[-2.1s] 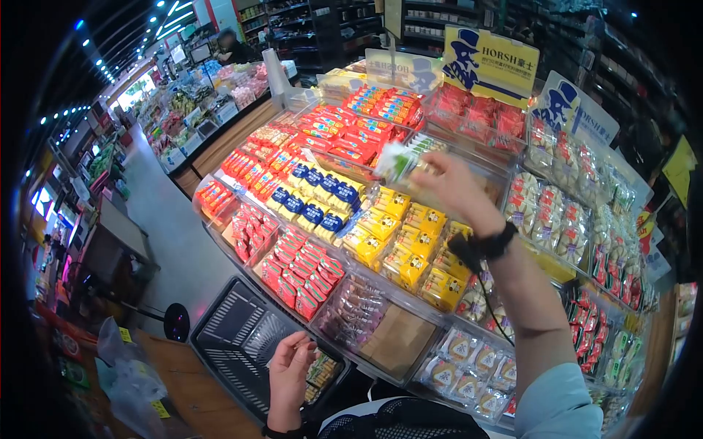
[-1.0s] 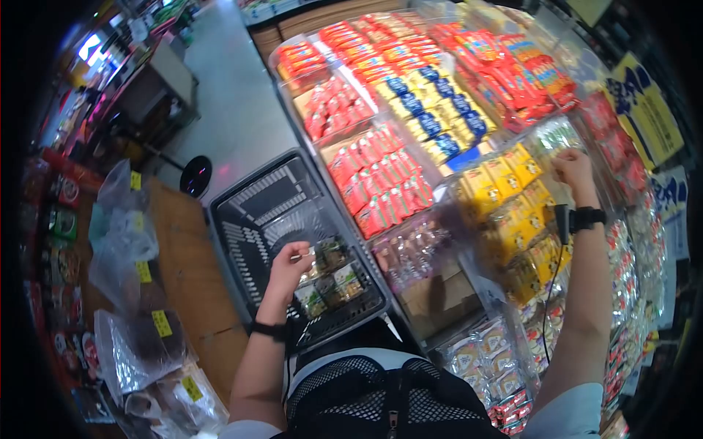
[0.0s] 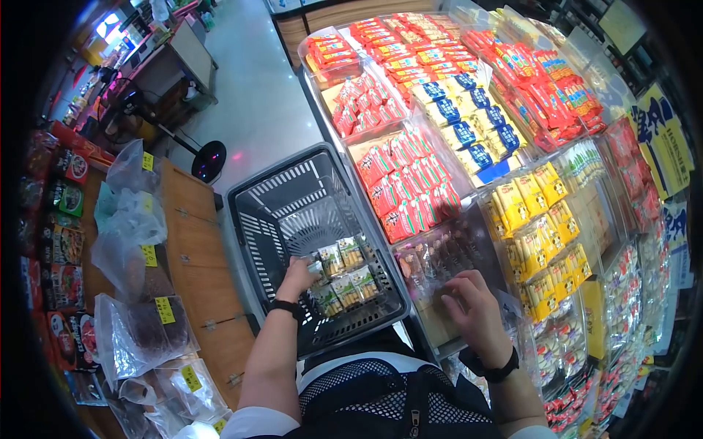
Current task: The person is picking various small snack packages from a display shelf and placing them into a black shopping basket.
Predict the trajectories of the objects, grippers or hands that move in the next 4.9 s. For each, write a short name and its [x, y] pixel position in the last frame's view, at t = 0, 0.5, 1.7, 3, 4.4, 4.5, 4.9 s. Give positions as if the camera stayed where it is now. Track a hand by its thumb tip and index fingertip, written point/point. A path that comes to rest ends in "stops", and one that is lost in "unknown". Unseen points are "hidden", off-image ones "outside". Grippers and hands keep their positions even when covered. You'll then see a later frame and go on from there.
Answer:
green and white biscuit packet: [312, 267] [404, 310] [611, 195] [604, 191] [644, 227] [644, 227] hidden
green and white biscuit packet: hidden hidden hidden hidden [526, 289] [585, 249] [608, 200]
left hand: [318, 279]/[311, 262] [377, 289]/[386, 278] [393, 293]/[392, 281] [333, 263]/[325, 240] [433, 347]/[437, 311] [426, 343]/[429, 309] [405, 331]/[407, 306]
right hand: [448, 300]/[453, 287] [424, 328]/[434, 294] [618, 202]/[616, 200] [608, 201]/[611, 183] [538, 310]/[546, 290] [589, 272]/[597, 254] [611, 212]/[616, 206]

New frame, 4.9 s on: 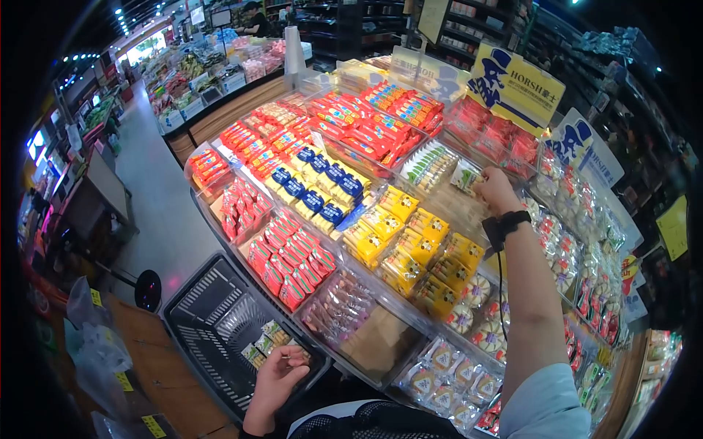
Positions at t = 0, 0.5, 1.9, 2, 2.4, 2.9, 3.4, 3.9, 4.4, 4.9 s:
green and white biscuit packet: hidden hidden [279, 378] [279, 378] [273, 382] [281, 358] [308, 357] [329, 346] [469, 187] [460, 184]
left hand: [308, 371]/[300, 352] [304, 353]/[297, 337] [280, 383]/[271, 370] [278, 382]/[270, 369] [279, 378]/[270, 368] [279, 364]/[266, 337] [301, 362]/[298, 340] [316, 364]/[309, 334] [287, 343]/[282, 325] [264, 327]/[261, 317]
right hand: [473, 188]/[479, 179] [474, 184]/[482, 173] [343, 336]/[340, 325] [336, 346]/[334, 335] [337, 363]/[334, 353] [309, 357]/[310, 332] [328, 355]/[331, 349] [352, 349]/[356, 338] [473, 189]/[482, 180] [461, 196]/[471, 180]

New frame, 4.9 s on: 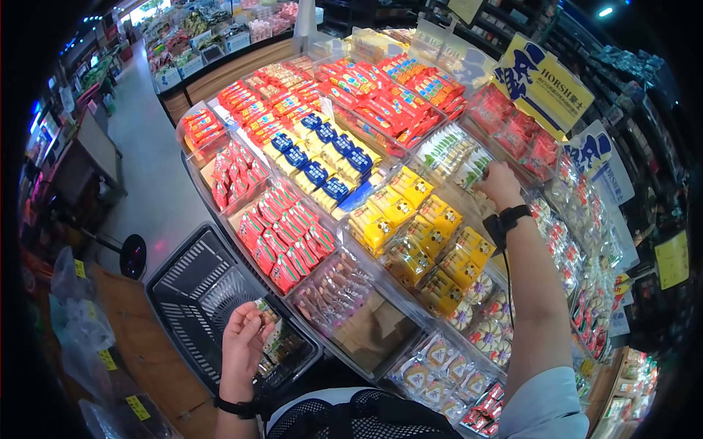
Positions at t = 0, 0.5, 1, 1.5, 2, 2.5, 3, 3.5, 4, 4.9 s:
green and white biscuit packet: hidden hidden hidden [241, 337] [216, 350] [287, 390] [297, 427] outside [462, 414] [477, 189]
left hand: [255, 318]/[253, 305] [219, 312]/[217, 306] [250, 337]/[231, 319] [248, 346]/[233, 331] [213, 355]/[214, 338] [289, 395]/[284, 368] [290, 426]/[294, 407] outside/[374, 428] [407, 430]/[405, 402] [248, 272]/[248, 267]
right hand: [477, 188]/[490, 173] [482, 181]/[489, 173] [481, 181]/[485, 156] [479, 177]/[486, 161] [336, 316]/[341, 299] [294, 402]/[300, 374] outside/[310, 421] outside/[385, 433] [467, 418]/[468, 399] [471, 197]/[483, 192]

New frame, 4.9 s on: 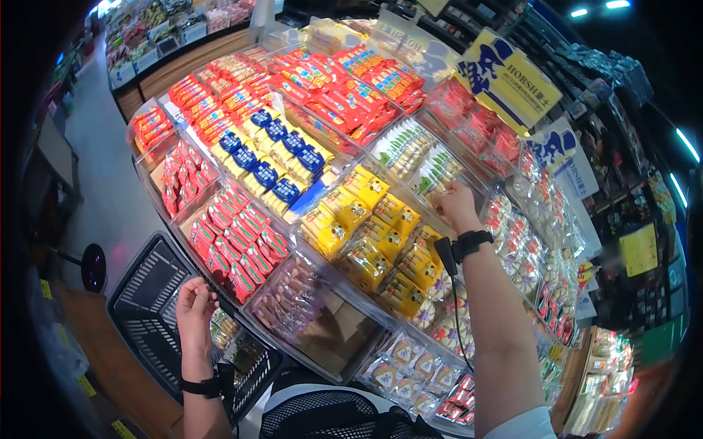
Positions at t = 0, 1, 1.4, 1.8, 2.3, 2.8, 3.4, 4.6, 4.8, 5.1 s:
green and white biscuit packet: [217, 339] [217, 339] [219, 329] [221, 320] [201, 336] [344, 369] [457, 202] [435, 190] stops
left hand: [202, 287]/[202, 282] [217, 394]/[209, 386] [215, 318]/[206, 307] [231, 326]/[215, 310] [204, 346]/[193, 321] [349, 387]/[342, 353] [283, 333]/[280, 321] [231, 324]/[215, 311] [230, 326]/[216, 316] [219, 328]/[206, 318]
right hand: [430, 195]/[442, 189] [429, 298]/[433, 284] [421, 372]/[423, 363] [385, 376]/[389, 364] [347, 380]/[348, 359] [356, 383]/[358, 355] [459, 211]/[470, 197] [443, 197]/[452, 191] [442, 198]/[452, 190] [454, 205]/[465, 196]

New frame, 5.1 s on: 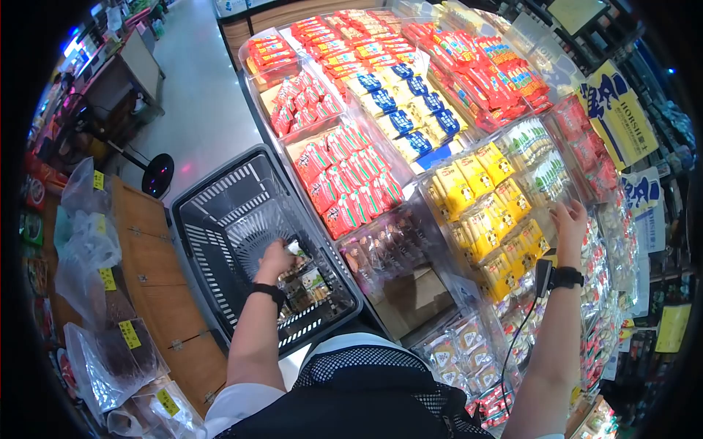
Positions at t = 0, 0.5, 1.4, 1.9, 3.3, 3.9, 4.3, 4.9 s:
green and white biscuit packet: [294, 258] [388, 283] [585, 201] [572, 195] [568, 198] stops
green and white biscuit packet: hidden hidden hidden hidden hidden [286, 266] [277, 255] [418, 342]
left hand: [295, 258]/[283, 245] [391, 307]/[389, 282] [292, 197]/[293, 194] [297, 184]/[298, 185] [283, 187]/[283, 186] [286, 269]/[280, 253] [278, 260]/[267, 247] [378, 300]/[402, 303]
right hand: [561, 208]/[570, 204] [416, 322]/[429, 282] [586, 210]/[593, 202] [583, 193]/[580, 189] [583, 196]/[584, 185] [478, 308]/[480, 298] [453, 327]/[457, 315] [432, 349]/[439, 322]

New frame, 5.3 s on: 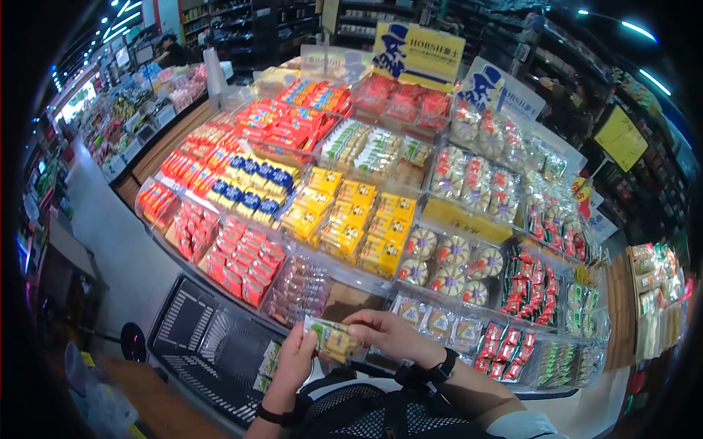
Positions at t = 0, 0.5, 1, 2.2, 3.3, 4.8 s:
green and white biscuit packet: [331, 339] [364, 286] [408, 143] [402, 149] [409, 157] [409, 157]
green and white biscuit packet: hidden hidden hidden hidden [276, 355] [405, 185]
left hand: [311, 331]/[322, 324] [314, 321]/[301, 302] [274, 326]/[260, 320] [274, 325]/[261, 317] [278, 355]/[269, 348] [304, 328]/[302, 316]
right hand: [352, 332]/[344, 327] [369, 294]/[374, 280] [414, 148]/[420, 142] [398, 157]/[397, 151] [350, 316]/[343, 304] [413, 198]/[419, 184]

